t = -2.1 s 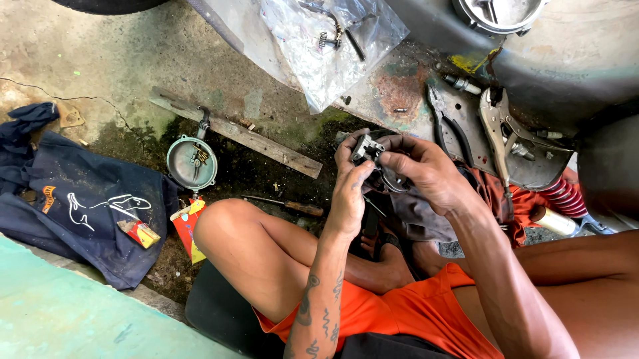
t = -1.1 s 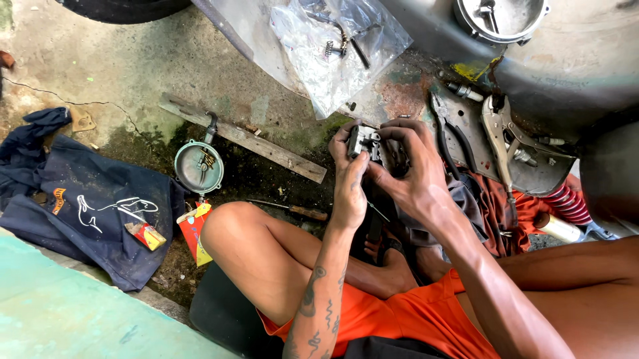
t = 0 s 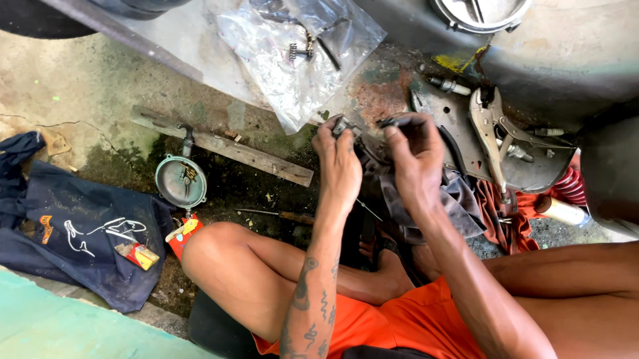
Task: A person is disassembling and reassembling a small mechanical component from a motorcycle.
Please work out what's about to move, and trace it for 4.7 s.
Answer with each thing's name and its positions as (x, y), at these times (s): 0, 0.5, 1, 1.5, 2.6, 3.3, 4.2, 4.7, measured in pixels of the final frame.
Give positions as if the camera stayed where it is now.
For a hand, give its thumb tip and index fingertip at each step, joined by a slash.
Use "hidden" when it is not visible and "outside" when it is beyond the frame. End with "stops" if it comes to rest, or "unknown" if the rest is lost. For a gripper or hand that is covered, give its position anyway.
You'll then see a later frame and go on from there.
round grey metal housing: (355, 138) (331, 123) (346, 76) (344, 66) stops
small metal rocker lever: (390, 123) (435, 119) (437, 125) (408, 157) (348, 168) (323, 165) (327, 170) (320, 173)
black-handled pliers: (443, 134) (443, 134) (443, 134) (443, 134) (429, 134) (375, 211) (362, 217) (355, 218)
left hand: (347, 133)/(342, 119) (302, 97)/(305, 75) (327, 58)/(316, 45) (354, 105)/(345, 93) (348, 172)/(355, 162) (322, 168)/(329, 153) (324, 176)/(337, 158) (316, 169)/(336, 167)
right hand: (384, 133)/(394, 126) (440, 121)/(448, 121) (443, 136)/(439, 124) (411, 162)/(416, 143) (416, 162)/(441, 145) (384, 232)/(365, 232) (373, 233)/(366, 264) (364, 222)/(367, 263)

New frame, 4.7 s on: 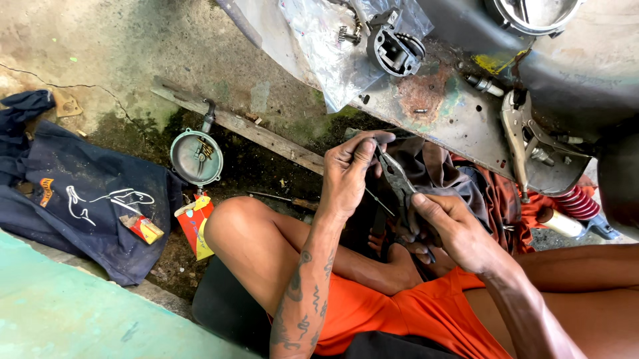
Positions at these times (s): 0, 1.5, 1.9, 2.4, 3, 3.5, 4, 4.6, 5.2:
small metal rocker lever: (374, 144) (395, 146) (390, 146) (395, 148) (439, 131) (480, 135) (444, 173) (419, 173) (428, 178)
black-handled pliers: (403, 191) (423, 190) (416, 193) (419, 196) (455, 176) (502, 180) (480, 215) (459, 215) (466, 219)
thin metal needle file: (378, 200) (378, 200) (378, 200) (378, 200) (387, 206) (388, 166) (441, 153) (402, 149) (428, 164)
left hand: (372, 140)/(390, 140) (389, 141)/(408, 143) (383, 140)/(402, 138) (389, 145)/(407, 138) (380, 184)/(371, 197) (390, 175)/(391, 177) (458, 164)/(463, 161) (412, 164)/(425, 156) (433, 177)/(445, 159)
right hand: (413, 195)/(412, 235) (430, 200)/(407, 222) (427, 203)/(400, 220) (426, 203)/(407, 232) (466, 194)/(444, 219) (512, 195)/(481, 226) (490, 222)/(471, 257) (468, 238)/(471, 260) (474, 247)/(481, 273)

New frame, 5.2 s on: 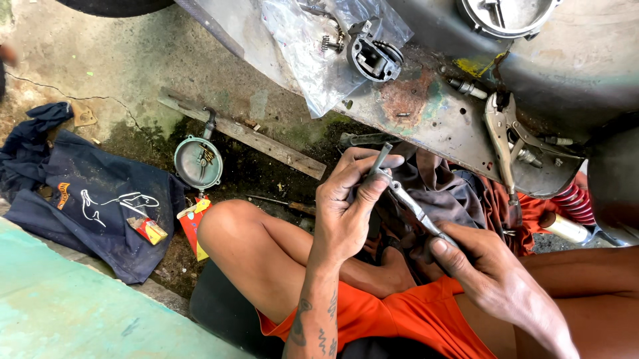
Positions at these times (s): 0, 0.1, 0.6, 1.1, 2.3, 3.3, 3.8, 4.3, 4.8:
small metal rocker lever: (387, 177) (387, 177) (392, 174) (394, 163) (380, 179) (365, 188) (362, 179) (367, 180) (369, 180)
black-handled pliers: (420, 215) (422, 215) (431, 213) (428, 204) (417, 211) (404, 227) (410, 235) (410, 229) (410, 227)
thin metal needle file: (378, 163) (381, 165) (382, 165) (378, 151) (366, 201) (337, 189) (328, 174) stops
left hand: (383, 175)/(398, 158) (385, 177)/(401, 159) (395, 180)/(397, 166) (377, 173)/(393, 160) (367, 208)/(373, 196) (359, 201)/(362, 174) (354, 180)/(355, 171) (356, 182)/(358, 173) (361, 184)/(359, 174)
right hand: (434, 244)/(446, 270) (433, 243)/(448, 265) (430, 239)/(451, 239) (430, 231)/(430, 197) (418, 234)/(407, 207) (408, 249)/(415, 272) (425, 263)/(397, 245) (425, 258)/(399, 254) (422, 251)/(418, 267)

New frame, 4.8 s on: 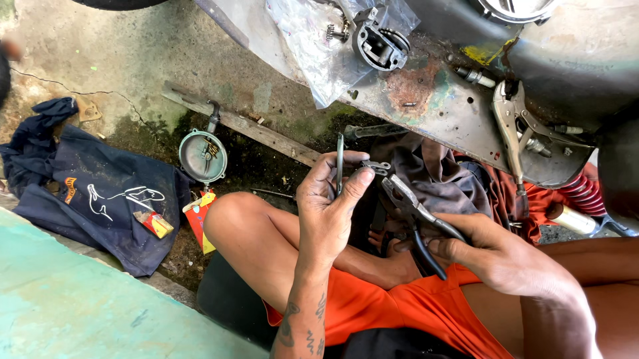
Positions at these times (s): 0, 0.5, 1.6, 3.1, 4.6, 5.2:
round grey metal housing: (381, 44) (381, 44) (381, 44) (381, 44) (431, 183) (378, 172)
small metal rocker lever: (376, 167) (375, 165) (390, 142) (496, 124) hidden hidden
black-handled pliers: (417, 215) (413, 213) (461, 123) stops
thin metal needle file: (339, 164) (338, 163) (359, 149) (463, 89) (453, 93) (453, 93)
left hand: (369, 171)/(366, 161) (366, 170)/(364, 159) (388, 153)/(377, 144) (464, 92)/(474, 93) (379, 196)/(387, 157) (356, 178)/(373, 147)
right hand: (430, 239)/(426, 254) (427, 237)/(429, 256) (456, 135)/(474, 116) (503, 132)/(500, 124) (470, 127)/(451, 122) (457, 132)/(442, 128)

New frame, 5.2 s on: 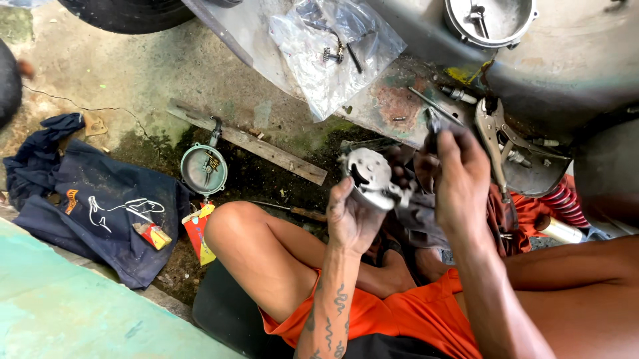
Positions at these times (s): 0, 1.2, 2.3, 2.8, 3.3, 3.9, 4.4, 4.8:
round grey metal housing: (371, 179) (396, 202) (373, 174) (372, 176) (375, 181) (383, 188) stops
small metal rocker lever: hidden (435, 131) (386, 176) (385, 178) (384, 184) (387, 178) (387, 181) (391, 185)
left hand: (351, 183)/(366, 156) (388, 200)/(389, 159) (365, 194)/(353, 151) (359, 193)/(351, 154) (365, 194)/(361, 155) (373, 198)/(367, 162) (365, 197)/(366, 168) (372, 206)/(369, 176)
right hand: (440, 139)/(426, 136) (448, 138)/(429, 127) (389, 184)/(392, 173) (393, 182)/(395, 173) (393, 181)/(390, 189) (391, 186)/(391, 165) (395, 192)/(390, 179) (397, 198)/(394, 188)

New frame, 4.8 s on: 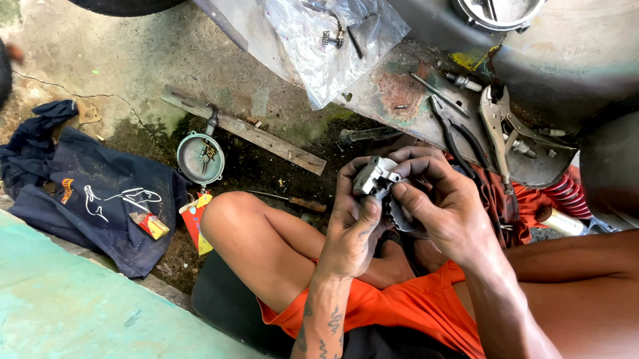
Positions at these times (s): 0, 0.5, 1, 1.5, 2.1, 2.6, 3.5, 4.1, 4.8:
round grey metal housing: (382, 184) (382, 179) (387, 182) (390, 187) (386, 184) (386, 185) (377, 189) (368, 199) (372, 204)
small metal rocker lever: (391, 177) (384, 182) (392, 184) (399, 189) (393, 186) (393, 187) (386, 184) (374, 191) (383, 197)
left hand: (371, 198)/(369, 167) (376, 193)/(366, 159) (375, 206)/(365, 165) (385, 211)/(369, 170) (388, 214)/(367, 169) (389, 219)/(367, 175) (383, 217)/(357, 178) (359, 221)/(347, 179) (369, 234)/(367, 179)
right hand: (397, 190)/(395, 179) (392, 199)/(403, 183) (392, 210)/(401, 194) (406, 214)/(411, 204) (397, 205)/(403, 200) (402, 209)/(404, 205) (391, 213)/(394, 192) (372, 227)/(386, 173) (381, 235)/(389, 182)

